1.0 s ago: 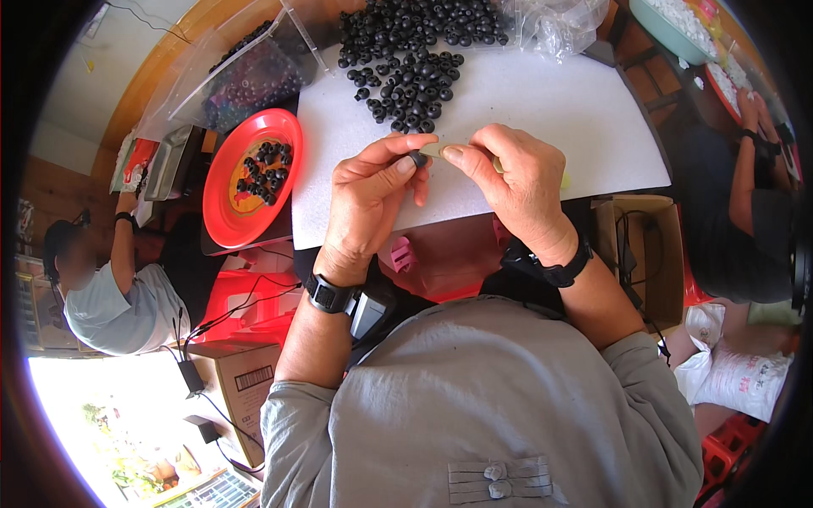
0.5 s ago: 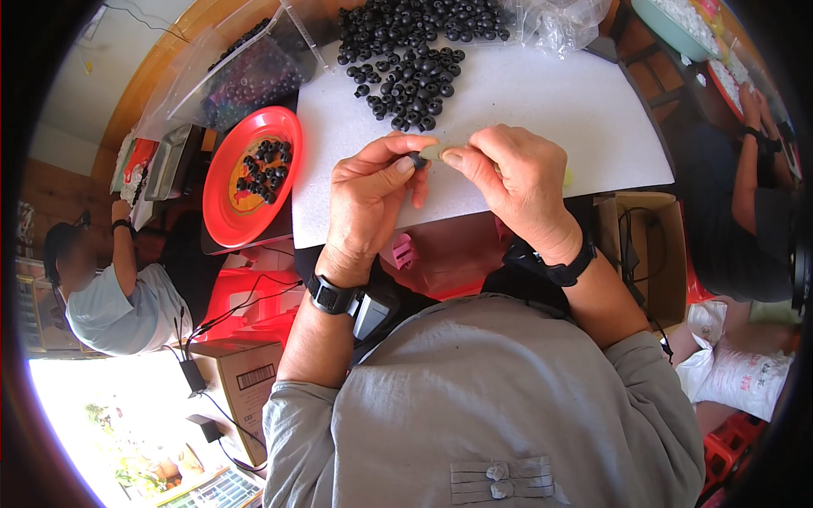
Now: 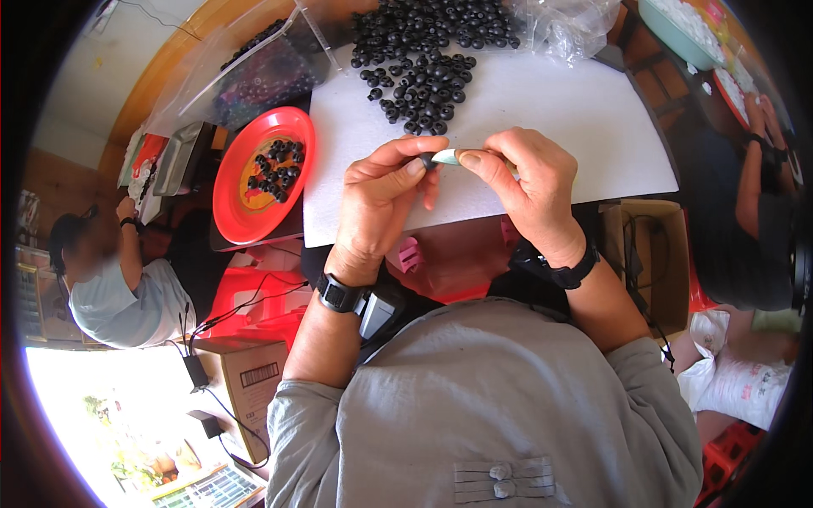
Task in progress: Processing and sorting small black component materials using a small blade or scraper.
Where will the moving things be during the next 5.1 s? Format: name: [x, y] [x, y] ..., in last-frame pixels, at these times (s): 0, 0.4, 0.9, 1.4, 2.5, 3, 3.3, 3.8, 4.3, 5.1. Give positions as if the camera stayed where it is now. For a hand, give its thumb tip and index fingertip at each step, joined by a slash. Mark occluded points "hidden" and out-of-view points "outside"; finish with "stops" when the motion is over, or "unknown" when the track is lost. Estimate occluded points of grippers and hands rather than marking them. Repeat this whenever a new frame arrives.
small scraper knife: [470, 157] [475, 180] [468, 186] [468, 192] [479, 166] [469, 150] [467, 151] [464, 171] [471, 156] [463, 156]
small black round component: [427, 160] [398, 161] hidden hidden hidden hidden hidden hidden hidden hidden
small black round component: hidden hidden hidden [395, 132] [415, 147] [425, 156] [426, 160] [425, 161] [423, 160] [416, 159]
left hand: [420, 163]/[436, 142] [396, 168]/[410, 146] [368, 151]/[369, 134] [399, 139]/[401, 124] [408, 149]/[425, 131] [417, 158]/[434, 134] [417, 162]/[436, 137] [414, 160]/[431, 141] [420, 169]/[432, 139] [402, 162]/[419, 138]
right hand: [462, 153]/[494, 163] [469, 173]/[495, 179] [458, 186]/[490, 182] [458, 191]/[489, 188] [459, 171]/[495, 174] [458, 146]/[493, 158] [456, 149]/[492, 159] [452, 166]/[491, 172] [462, 151]/[495, 162] [457, 155]/[487, 163]

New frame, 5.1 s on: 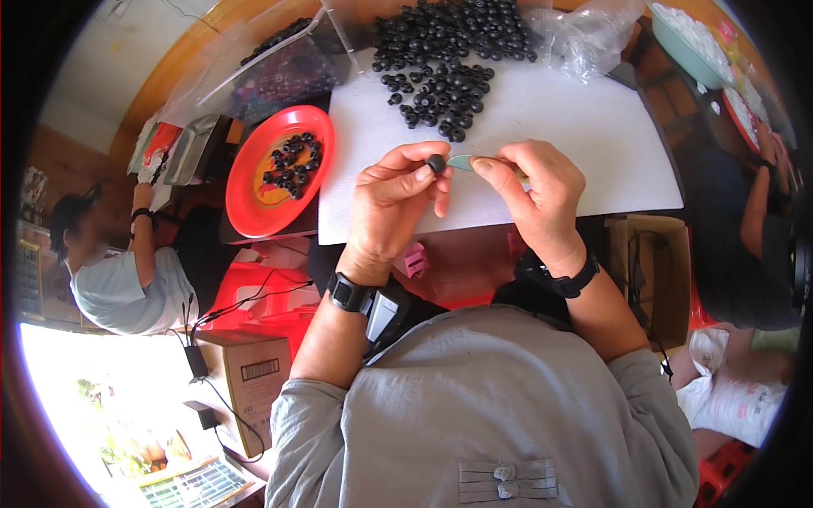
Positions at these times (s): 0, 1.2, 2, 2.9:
small scraper knife: [483, 164] [508, 150] [642, 125] [512, 142]
small black round component: [436, 164] [252, 170] stops
small black round component: hidden [454, 140] [438, 158] [454, 158]
left hand: [424, 165]/[441, 143] [446, 148]/[452, 137] [434, 164]/[444, 151] [449, 163]/[453, 150]
right hand: [477, 162]/[505, 171] [508, 145]/[520, 150] [629, 122]/[630, 119] [501, 141]/[515, 149]

